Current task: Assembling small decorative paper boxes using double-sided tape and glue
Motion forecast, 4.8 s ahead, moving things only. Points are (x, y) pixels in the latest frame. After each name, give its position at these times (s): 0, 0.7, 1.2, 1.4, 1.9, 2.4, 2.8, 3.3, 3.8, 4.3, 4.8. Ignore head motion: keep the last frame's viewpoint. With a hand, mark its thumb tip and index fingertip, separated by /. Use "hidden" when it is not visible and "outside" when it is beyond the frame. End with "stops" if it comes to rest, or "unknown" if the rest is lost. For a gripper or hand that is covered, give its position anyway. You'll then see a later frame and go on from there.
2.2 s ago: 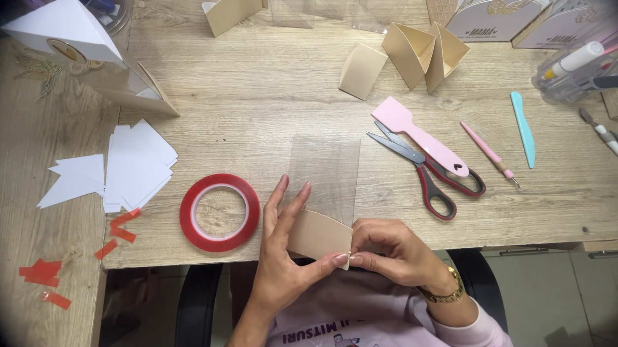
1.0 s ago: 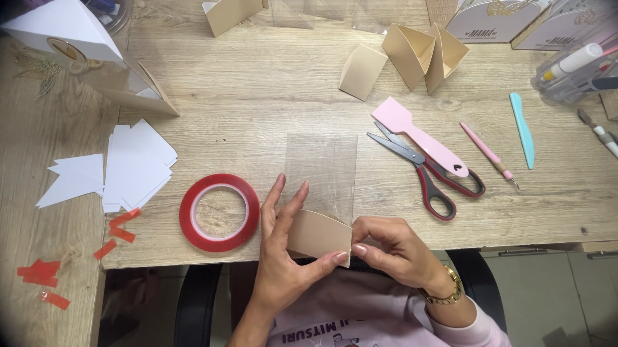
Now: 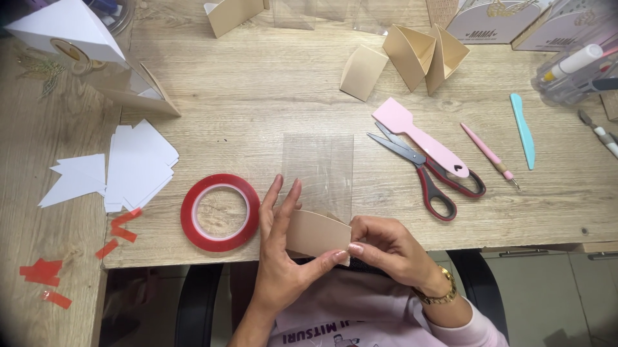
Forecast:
kraft triangular box with clear plastic sleeve: (318, 201) (316, 203) (315, 201) (315, 200) (314, 199) (313, 198) (325, 198) (331, 206) (325, 203) stops
small lilac binder clip: hidden hidden hidden hidden hidden hidden hidden outside (84, 321) (237, 299) (359, 281)
left hand: (345, 255)/(298, 185) (343, 253)/(293, 182) (342, 253)/(294, 183) (342, 253)/(293, 182) (343, 251)/(292, 182) (341, 246)/(289, 181) (341, 247)/(302, 183) (271, 248)/(263, 220) outside (337, 302)/(330, 295) (350, 293)/(325, 293)
right hand: (351, 246)/(356, 258) (354, 246)/(356, 257) (351, 254)/(353, 255) (351, 257)/(353, 255) (350, 257)/(353, 255) (356, 250)/(356, 257) (366, 246)/(357, 262) (361, 249)/(358, 253) (392, 237)/(379, 233) (355, 315)/(349, 296) (370, 293)/(366, 285)

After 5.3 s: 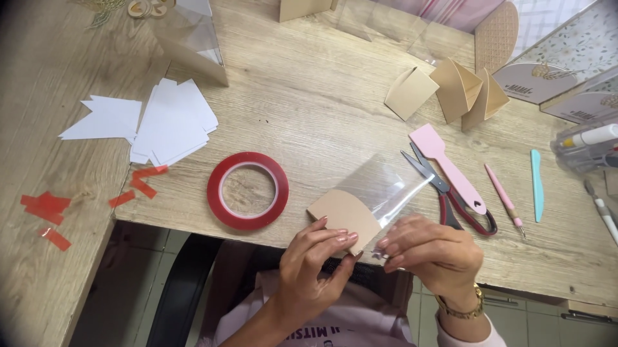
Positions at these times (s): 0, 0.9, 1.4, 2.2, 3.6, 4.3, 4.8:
small lilac binder clip: (380, 254) (364, 251) (372, 251) (369, 249) (369, 243) (377, 240) (361, 247)
left hand: (355, 251)/(346, 242) (355, 245)/(355, 240) (355, 246)/(356, 242) (364, 251)/(360, 245) (363, 250)/(362, 247) (363, 249)/(359, 245) (361, 250)/(347, 243)
right hand: (386, 268)/(394, 264) (368, 263)/(373, 250) (380, 266)/(391, 256) (375, 266)/(382, 242) (376, 267)/(376, 240) (379, 256)/(386, 243) (366, 260)/(373, 249)

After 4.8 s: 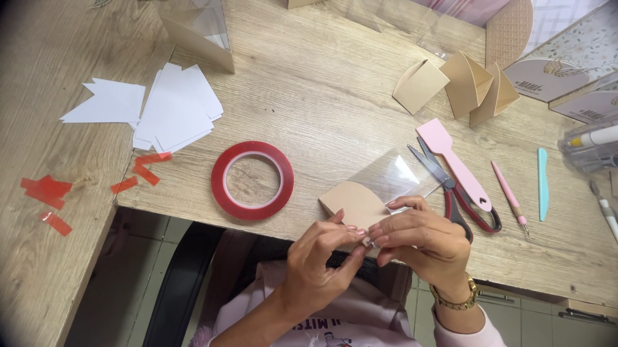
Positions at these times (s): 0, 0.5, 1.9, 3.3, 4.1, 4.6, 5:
kraft triangular box with clear plastic sleeve: (376, 193) (373, 192) (374, 191) (378, 192) (379, 195) (374, 187) (371, 173)
small lilac binder clip: (369, 242) (369, 244) (369, 240) (376, 241) (387, 233) (414, 216) (416, 226)
left hand: (367, 246)/(355, 238) (366, 244)/(361, 240) (369, 242)/(362, 236) (372, 248)/(349, 206) (358, 241)/(350, 186) (365, 234)/(355, 205) (359, 226)/(352, 220)
right hand: (373, 255)/(381, 244) (372, 262)/(378, 244) (376, 245)/(377, 238) (373, 253)/(388, 214) (403, 212)/(408, 207) (410, 216)/(422, 193) (425, 218)/(421, 199)

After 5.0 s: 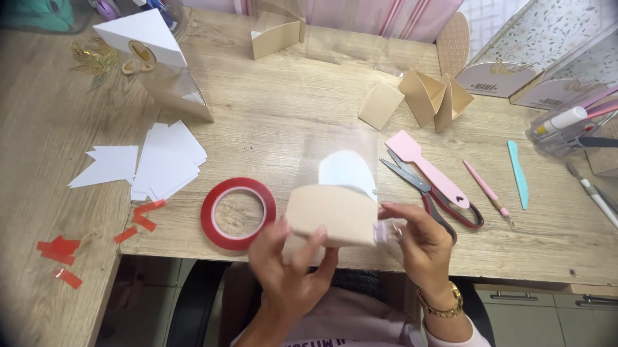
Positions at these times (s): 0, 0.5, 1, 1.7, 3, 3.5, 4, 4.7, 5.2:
kraft triangular box with clear plastic sleeve: (336, 191) (329, 203) (344, 199) (347, 205) (366, 251) (344, 239) (344, 247) (323, 191) (350, 188)
small lilac binder clip: (383, 232) (373, 264) (384, 251) (385, 251) hidden (369, 225) (368, 232) hidden hidden
left hand: (333, 241)/(319, 235) (314, 264)/(314, 273) (338, 259)/(340, 264) (331, 247)/(319, 244) (327, 249)/(305, 233) (319, 223)/(317, 207) (309, 226)/(319, 215) (344, 241)/(285, 169) (346, 233)/(320, 165)
right hand: (393, 224)/(387, 207) (428, 258)/(380, 252) (437, 224)/(385, 200) (431, 198)/(385, 175) (434, 282)/(490, 235) (420, 231)/(447, 243) (411, 254)/(405, 264) (352, 241)/(355, 211) (390, 208)/(384, 185)

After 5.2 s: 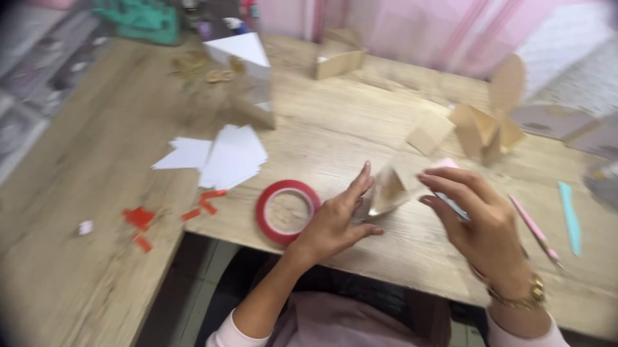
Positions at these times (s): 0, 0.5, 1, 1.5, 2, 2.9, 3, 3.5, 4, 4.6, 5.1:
white paper triangle: (191, 153) (189, 147) (179, 147) (165, 160) (239, 173) (405, 279) (401, 272) (395, 263) stops
white glue bottle with yellow nozzle: (616, 149) (616, 149) (616, 149) outside (617, 189) (493, 265) (495, 263) (455, 284) (448, 274) (458, 250) (455, 254)
left hand: (380, 225)/(365, 160) (200, 152)/(173, 141) (185, 156)/(167, 146) (174, 154)/(162, 146) (223, 166)/(224, 164) (395, 284)/(403, 259) (394, 279)/(398, 254) (391, 278)/(391, 249) stops
right hand: (424, 202)/(421, 180) (452, 239)/(467, 212) (498, 234)/(509, 215) outside unknown

